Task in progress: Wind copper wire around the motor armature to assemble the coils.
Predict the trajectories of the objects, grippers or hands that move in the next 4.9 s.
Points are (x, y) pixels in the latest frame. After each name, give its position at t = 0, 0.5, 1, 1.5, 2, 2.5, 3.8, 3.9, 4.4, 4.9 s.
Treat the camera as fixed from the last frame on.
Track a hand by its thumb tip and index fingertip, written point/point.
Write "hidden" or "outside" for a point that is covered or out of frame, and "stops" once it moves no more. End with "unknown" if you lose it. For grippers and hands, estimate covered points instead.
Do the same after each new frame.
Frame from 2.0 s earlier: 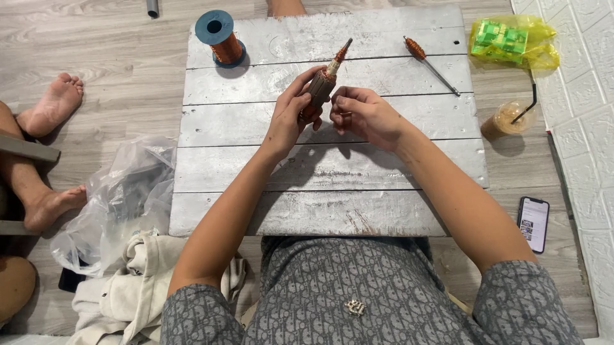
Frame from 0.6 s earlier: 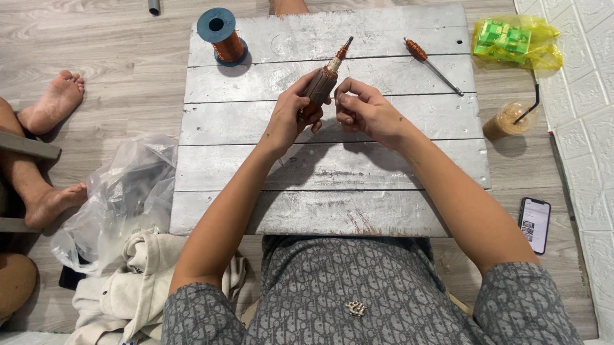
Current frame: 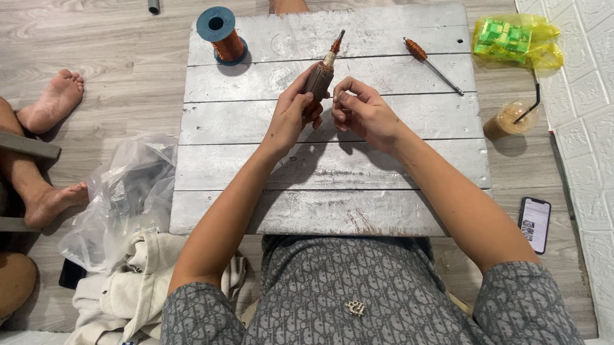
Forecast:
motor armature with copper windings: (319, 82) (320, 85) (321, 86) (330, 118) (338, 130) (323, 99) (325, 111) (325, 104) (319, 92) (330, 122)
left hand: (310, 98)/(320, 63) (309, 91)/(323, 63) (309, 93)/(323, 73) (317, 118)/(334, 117) (332, 126)/(332, 113) (311, 98)/(303, 89) (320, 111)/(314, 105) (322, 106)/(317, 97) (308, 89)/(308, 82) (321, 115)/(328, 106)
right hand: (337, 96)/(333, 98) (331, 108)/(326, 113) (332, 108)/(331, 114) (339, 119)/(343, 118) (337, 113)/(341, 112) (329, 118)/(329, 116) (330, 119)/(330, 116) (331, 116)/(332, 113) (332, 111)/(333, 110) (339, 100)/(342, 101)

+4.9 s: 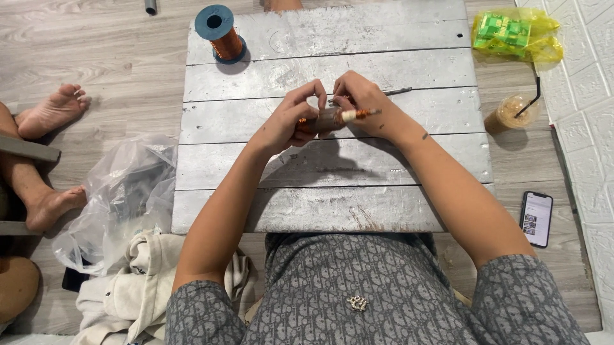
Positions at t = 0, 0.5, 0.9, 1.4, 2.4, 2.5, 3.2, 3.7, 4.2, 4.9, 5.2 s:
motor armature with copper windings: (328, 119) (326, 147) (328, 153) (329, 146) (314, 96) (315, 94) (270, 63) (226, 52) (179, 46) (170, 46) (159, 45)
metal rod wound with copper wire: (389, 93) (389, 93) (389, 93) (389, 93) (389, 93) (389, 93) (374, 92) (364, 92) (372, 79) (379, 65) (385, 66)
left hand: (319, 112)/(326, 103) (316, 137)/(326, 134) (321, 140)/(320, 136) (323, 135)/(315, 139) (308, 83)/(308, 92) (313, 80)/(311, 89) (261, 49)/(282, 53) (210, 36)/(236, 48) (157, 34)/(187, 33) (149, 35)/(178, 31) (136, 35)/(166, 31)
right hand: (337, 98)/(340, 98) (338, 107)/(342, 103) (340, 107)/(346, 104) (342, 101)/(351, 98) (320, 120)/(326, 116) (321, 119)/(324, 115) (334, 107)/(339, 108) (354, 101)/(348, 82) (379, 83)/(385, 76) (387, 64)/(398, 62) (396, 65)/(404, 56)

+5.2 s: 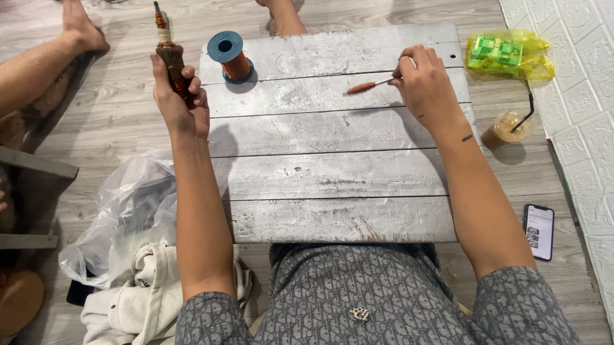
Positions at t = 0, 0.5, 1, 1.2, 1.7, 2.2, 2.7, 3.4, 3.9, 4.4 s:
motor armature with copper windings: (173, 65) (127, 71) (122, 74) (121, 74) (117, 75) (253, 75) (315, 101) (334, 153) (324, 126) (320, 109)
metal rod wound with copper wire: (382, 82) (402, 66) (387, 83) (386, 81) (404, 72) (418, 87) stops
left hand: (153, 57)/(179, 52) (105, 67)/(129, 57) (97, 69)/(124, 59) (98, 70)/(125, 60) (94, 72)/(123, 63) (244, 62)/(263, 71) (312, 89)/(318, 109) (337, 148)/(340, 129) (331, 113)/(325, 121) (322, 96)/(316, 105)
right hand: (393, 82)/(400, 74) (409, 69)/(420, 70) (378, 96)/(395, 74) (391, 89)/(392, 76) (415, 86)/(414, 81) (340, 110)/(331, 94) (330, 122)/(329, 133) (332, 122)/(331, 125) stops

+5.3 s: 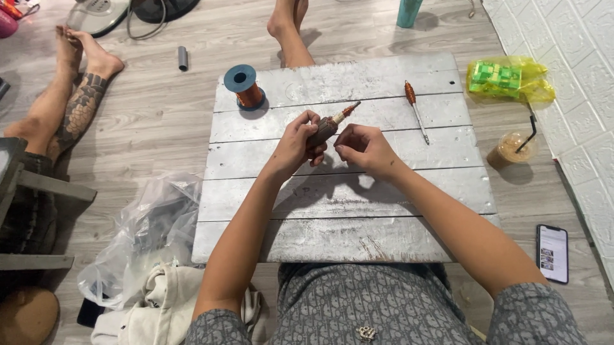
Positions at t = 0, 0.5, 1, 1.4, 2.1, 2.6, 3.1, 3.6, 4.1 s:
motor armature with copper windings: (323, 131) (322, 130) (331, 158) (336, 168) (330, 135) (324, 127) (325, 134) (333, 137) (344, 141)
left hand: (318, 124)/(318, 124) (315, 122)/(318, 124) (324, 152)/(330, 147) (332, 159)/(330, 162) (335, 128)/(328, 129) (323, 119)/(326, 122) (324, 122)/(336, 133) (333, 138)/(339, 128) (349, 157)/(347, 129)
right hand: (335, 149)/(335, 148) (331, 157)/(328, 156) (332, 164)/(332, 152) (339, 156)/(342, 154) (335, 150)/(335, 141) (337, 146)/(333, 142) (339, 143)/(335, 141) (346, 133)/(345, 128) (339, 135)/(334, 129)

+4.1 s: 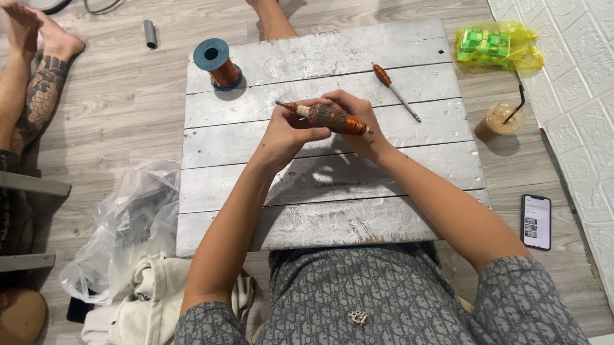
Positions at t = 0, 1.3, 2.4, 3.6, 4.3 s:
motor armature with copper windings: (328, 118) (318, 119) (315, 132) (133, 71) (111, 74)
metal rod wound with copper wire: (395, 92) (395, 92) (395, 92) (334, 99) (357, 75)
left hand: (334, 134)/(331, 105) (321, 133)/(319, 99) (314, 147)/(319, 117) (125, 87)/(118, 67) (99, 90)/(99, 71)
right hand: (323, 112)/(317, 105) (324, 126)/(319, 129) (327, 111)/(319, 114) (368, 93)/(363, 91) (396, 70)/(387, 74)

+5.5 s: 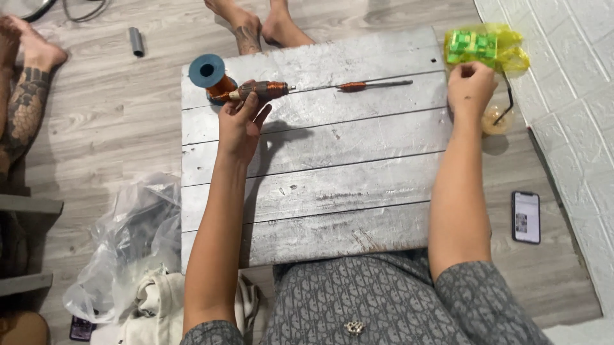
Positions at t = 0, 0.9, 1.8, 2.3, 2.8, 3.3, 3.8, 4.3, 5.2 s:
motor armature with copper windings: (257, 91) (296, 112) (276, 116) (280, 110) (297, 121) (321, 147) (306, 133) (307, 136) (285, 124)
white wooden plank tabletop: (319, 144) (336, 158) (315, 152) (320, 142) stops
left hand: (254, 95)/(253, 83) (298, 116)/(295, 101) (278, 122)/(272, 105) (283, 115)/(274, 100) (303, 128)/(292, 110) (329, 160)/(328, 136) (308, 144)/(300, 119) (311, 147)/(307, 125) (283, 130)/(283, 109)
right hand: (460, 66)/(454, 69) (450, 87)/(461, 75) (427, 76)/(435, 70) (315, 138)/(316, 121) (315, 146)/(313, 144) (331, 125)/(329, 128) (313, 159)/(310, 158) (324, 137)/(320, 136) (317, 146)/(314, 136)

